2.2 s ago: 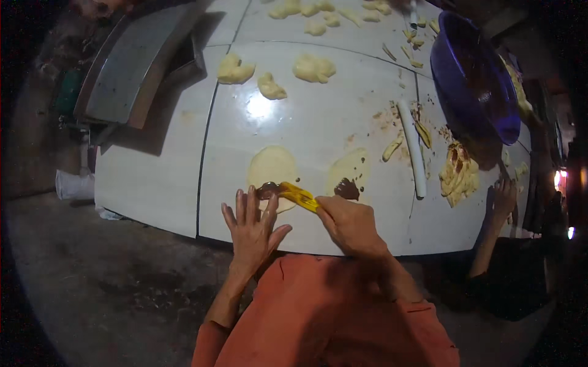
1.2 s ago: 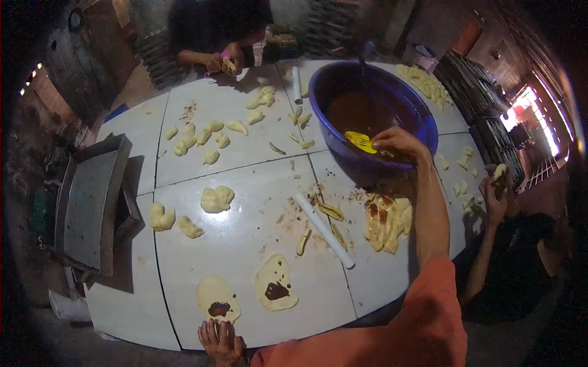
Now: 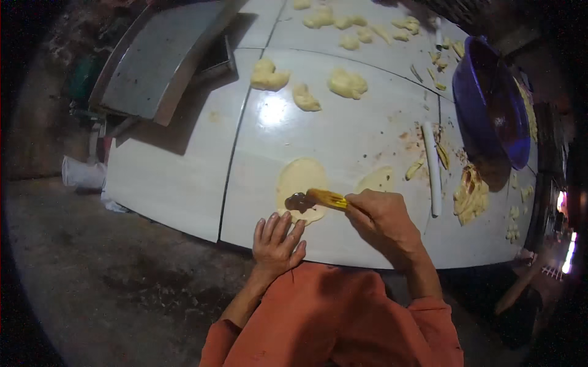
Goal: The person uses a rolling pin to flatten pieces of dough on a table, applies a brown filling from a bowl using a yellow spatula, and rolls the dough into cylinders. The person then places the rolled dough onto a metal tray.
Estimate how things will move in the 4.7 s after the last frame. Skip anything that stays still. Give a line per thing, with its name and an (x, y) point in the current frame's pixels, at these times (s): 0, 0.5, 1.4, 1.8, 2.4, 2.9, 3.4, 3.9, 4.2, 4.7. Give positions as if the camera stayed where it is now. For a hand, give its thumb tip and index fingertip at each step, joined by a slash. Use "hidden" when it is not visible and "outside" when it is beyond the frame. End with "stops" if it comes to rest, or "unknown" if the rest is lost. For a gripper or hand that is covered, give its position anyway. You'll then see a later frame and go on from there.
yellow plastic spatula: (331, 199) (506, 161) (465, 195) stops
dough piece with brown filling: (377, 181) (377, 181) (377, 181) (377, 181) (377, 181) (370, 194) (372, 191) (372, 189) (375, 187) (375, 185)
banana strip: (442, 182) (442, 182) (439, 176) (442, 184) (369, 210) (371, 211) hidden hidden hidden hidden
left hand: (300, 239)/(300, 220) (287, 238)/(291, 221) (331, 224)/(338, 211) (334, 223)/(344, 210) (343, 227)/(349, 220) (346, 224)/(350, 217) (343, 205)/(350, 196) (353, 204)/(353, 196) (352, 204)/(357, 196) (353, 203)/(358, 193)
right hand: (351, 208)/(352, 201) (502, 178)/(510, 169) (432, 181)/(436, 179) (440, 192)/(440, 187) (370, 213)/(372, 205) (371, 229)/(376, 221) (382, 208)/(381, 200) (376, 206)/(382, 204) (377, 207)/(382, 196) (380, 200)/(384, 193)

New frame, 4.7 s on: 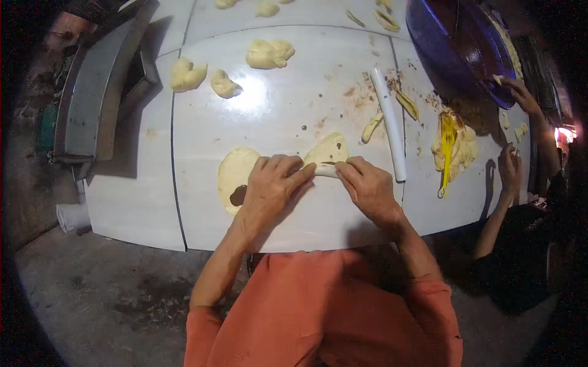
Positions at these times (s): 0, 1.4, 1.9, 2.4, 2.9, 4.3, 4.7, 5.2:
dough piece with brown filling: (326, 158) (325, 150) (328, 146) (326, 133) (334, 168) (347, 194) stops
banana strip: (406, 106) (406, 106) (406, 106) (406, 106) (406, 106) (410, 119) (412, 121) (267, 190)
banana strip: (410, 103) (410, 103) (410, 103) (410, 103) (410, 103) (412, 115) (417, 109) (410, 119)
left hand: (308, 182)/(311, 171) (305, 166)/(310, 153) (308, 155)/(312, 141) (313, 140)/(314, 122) (306, 171)/(319, 159) (330, 203)/(334, 186) (341, 206)/(344, 188) (243, 224)/(241, 213)
right hand: (341, 171)/(343, 163) (340, 168)/(341, 152) (343, 156)/(344, 139) (341, 141)/(342, 121) (349, 174)/(350, 159) (418, 122)/(420, 116) (422, 122)/(417, 124) (281, 198)/(279, 187)

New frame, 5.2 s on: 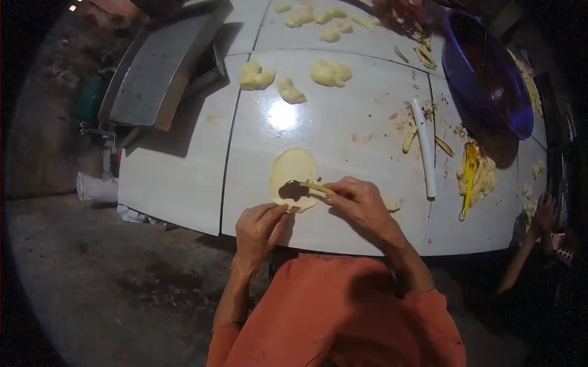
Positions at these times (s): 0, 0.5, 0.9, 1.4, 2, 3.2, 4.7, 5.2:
dough piece with brown filling: (295, 179) (295, 179) (295, 178) (297, 174) (297, 173) (298, 169) (295, 158) (296, 154)
banana strip: (317, 188) (301, 193) (298, 196) hidden hidden hidden hidden hidden
left hand: (285, 218)/(286, 207) (290, 197)/(294, 187) (284, 211)/(286, 201) (279, 191)/(278, 183) (290, 201)/(295, 187) (283, 185)/(285, 176) (280, 171)/(281, 158) (284, 166)/(286, 148)
right hand: (328, 198)/(326, 189) (312, 200)/(313, 190) (317, 212)/(318, 199) (319, 196)/(323, 189) (326, 196)/(317, 186) (320, 183)/(329, 182) (320, 172)/(322, 162) (322, 166)/(318, 149)

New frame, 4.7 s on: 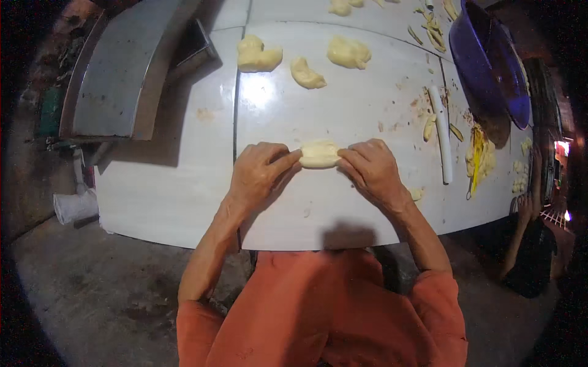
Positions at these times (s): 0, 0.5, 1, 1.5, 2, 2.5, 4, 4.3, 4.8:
dough piece with brown filling: (319, 155) (318, 150) (323, 143) (310, 140) (403, 178) (402, 185) (143, 92) (154, 86) (135, 92)
dough piece with brown filling: (416, 195) (416, 195) (416, 195) (416, 195) (416, 195) (410, 196) (148, 91) (160, 87) (141, 93)
left hand: (296, 168)/(297, 154) (298, 162)/(302, 142) (298, 156)/(301, 130) (290, 143)/(293, 127) (380, 182)/(380, 169) (385, 194)/(387, 184) (151, 109)/(140, 107) (155, 106)/(147, 97) (109, 155)/(97, 138)
right hand: (341, 164)/(343, 154) (342, 158)/(337, 140) (351, 152)/(344, 129) (334, 150)/(331, 132) (420, 183)/(418, 172) (410, 198)/(411, 179) (171, 60)/(161, 52) (165, 68)/(169, 66) (351, 194)/(383, 174)

